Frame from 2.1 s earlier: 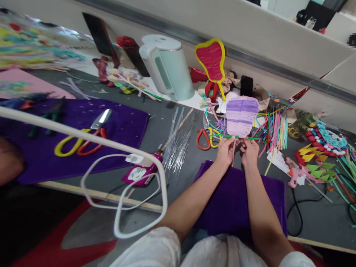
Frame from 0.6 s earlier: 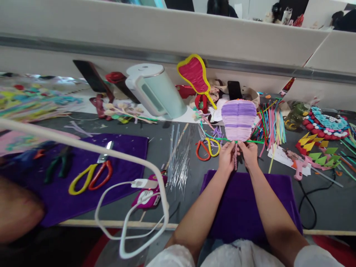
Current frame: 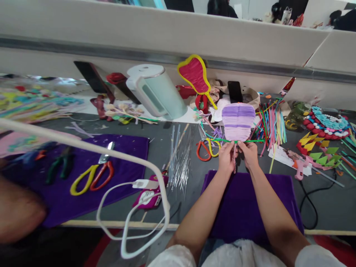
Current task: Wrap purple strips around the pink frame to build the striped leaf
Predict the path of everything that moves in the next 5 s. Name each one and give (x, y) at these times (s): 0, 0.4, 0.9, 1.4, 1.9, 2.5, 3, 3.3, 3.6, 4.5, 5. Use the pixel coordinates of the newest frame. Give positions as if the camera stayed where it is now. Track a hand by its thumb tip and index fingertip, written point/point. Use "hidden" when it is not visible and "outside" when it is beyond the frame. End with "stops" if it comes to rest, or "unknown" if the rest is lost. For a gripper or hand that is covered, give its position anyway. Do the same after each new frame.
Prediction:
purple and pink striped pipe-cleaner leaf: (238, 122) (243, 126) (242, 131) (234, 120) (243, 119) (232, 120) (236, 121) (232, 120) (236, 120) (245, 121) (224, 119)
green pipe cleaner: (237, 141) (241, 141) (245, 141) (244, 139) (248, 140) (246, 141) (246, 141) (244, 140) (243, 143) (243, 148) (242, 144)
left hand: (236, 142)/(234, 145) (237, 142)/(235, 145) (242, 145)/(240, 145) (244, 147)/(243, 141) (242, 147)/(241, 140) (242, 146)/(241, 144) (241, 145)/(240, 144) (239, 145)/(238, 144) (241, 146)/(239, 146) (240, 147)/(236, 147) (233, 142)/(232, 141)
right hand: (238, 142)/(238, 143) (243, 141)/(242, 140) (244, 141)/(244, 144) (244, 140)/(245, 141) (246, 140)/(244, 141) (242, 141)/(242, 145) (241, 142)/(243, 140) (243, 141)/(244, 141) (241, 142)/(242, 142) (240, 145)/(243, 146) (244, 146)/(245, 140)

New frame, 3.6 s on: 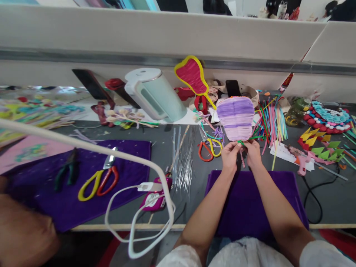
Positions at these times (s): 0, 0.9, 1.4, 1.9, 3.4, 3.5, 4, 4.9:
purple and pink striped pipe-cleaner leaf: (236, 119) (245, 119) (224, 118) (236, 121) (208, 132) (208, 132) (214, 131) (217, 128)
green pipe cleaner: (244, 141) (244, 146) (243, 142) (248, 139) (233, 139) (233, 141) (243, 141) (246, 138)
left hand: (242, 144)/(240, 144) (241, 145)/(237, 146) (234, 141)/(233, 140) (243, 144)/(240, 143) (232, 139)/(229, 137) (232, 140)/(229, 137) (237, 142)/(235, 140) (240, 142)/(238, 141)
right hand: (242, 140)/(243, 140) (241, 144)/(244, 144) (246, 144)/(246, 139) (246, 139)/(244, 140) (240, 142)/(240, 142) (237, 145)/(236, 142) (241, 142)/(240, 143) (242, 141)/(241, 141)

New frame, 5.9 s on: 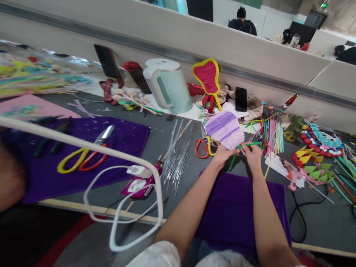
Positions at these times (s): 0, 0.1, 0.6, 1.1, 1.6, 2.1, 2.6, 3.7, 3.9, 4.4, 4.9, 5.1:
purple and pink striped pipe-cleaner leaf: (224, 131) (224, 128) (225, 129) (219, 128) (220, 129) (220, 129) (220, 125) (232, 129) (231, 129) (230, 129) (227, 130) (226, 129)

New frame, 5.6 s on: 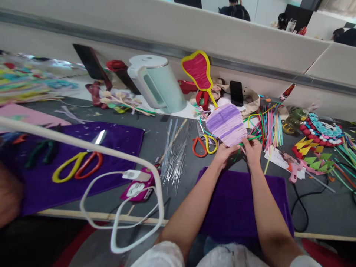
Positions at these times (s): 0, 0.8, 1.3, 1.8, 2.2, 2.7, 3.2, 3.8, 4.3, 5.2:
purple and pink striped pipe-cleaner leaf: (226, 125) (221, 126) (215, 124) (213, 128) (215, 127) (218, 125) (218, 125) (221, 132) (222, 135) (218, 126)
green pipe cleaner: (244, 142) (240, 141) (236, 139) (234, 138) (236, 145) (238, 145) (241, 144) (242, 141) (240, 146) (238, 144)
left hand: (241, 146)/(240, 141) (238, 143)/(236, 140) (235, 141)/(232, 139) (232, 140)/(230, 139) (235, 142)/(233, 141) (236, 142)/(234, 145) (236, 141)/(235, 142) (236, 142)/(235, 141) (236, 142)/(234, 140) (240, 146)/(236, 137)
right hand: (244, 138)/(245, 139) (245, 138)/(243, 137) (241, 141)/(241, 137) (235, 146)/(231, 143) (236, 144)/(233, 145) (236, 144)/(235, 145) (238, 143)/(237, 141) (241, 142)/(237, 142) (240, 139)/(239, 145) (239, 141)/(239, 144)

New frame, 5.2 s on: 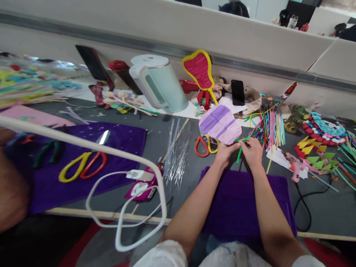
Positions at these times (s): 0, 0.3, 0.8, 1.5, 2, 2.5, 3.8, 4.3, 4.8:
left hand: (242, 145)/(238, 137) (242, 147)/(239, 137) (242, 147)/(239, 139) (241, 145)/(236, 136) (241, 145)/(237, 135) (241, 145)/(237, 135) (237, 142)/(236, 137) (236, 141)/(236, 138) (234, 139)/(233, 136)

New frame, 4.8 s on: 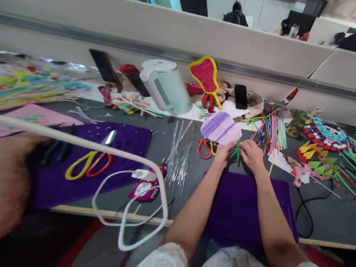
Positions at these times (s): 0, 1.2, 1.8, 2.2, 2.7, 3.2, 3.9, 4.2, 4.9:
purple and pink striped pipe-cleaner leaf: (221, 129) (216, 130) (216, 129) (216, 129) (216, 130) (217, 128) (219, 129) (219, 134) (221, 139)
green pipe cleaner: (238, 150) (242, 145) (241, 146) (247, 143) (247, 141) (244, 141) (246, 144) (248, 143) (249, 143)
right hand: (241, 149)/(237, 146) (243, 147)/(240, 145) (242, 147)/(240, 145) (244, 144)/(243, 144) (244, 144)/(245, 141) (244, 145)/(244, 140) (244, 146)/(241, 147) (244, 144)/(245, 145) (246, 145)/(245, 145)

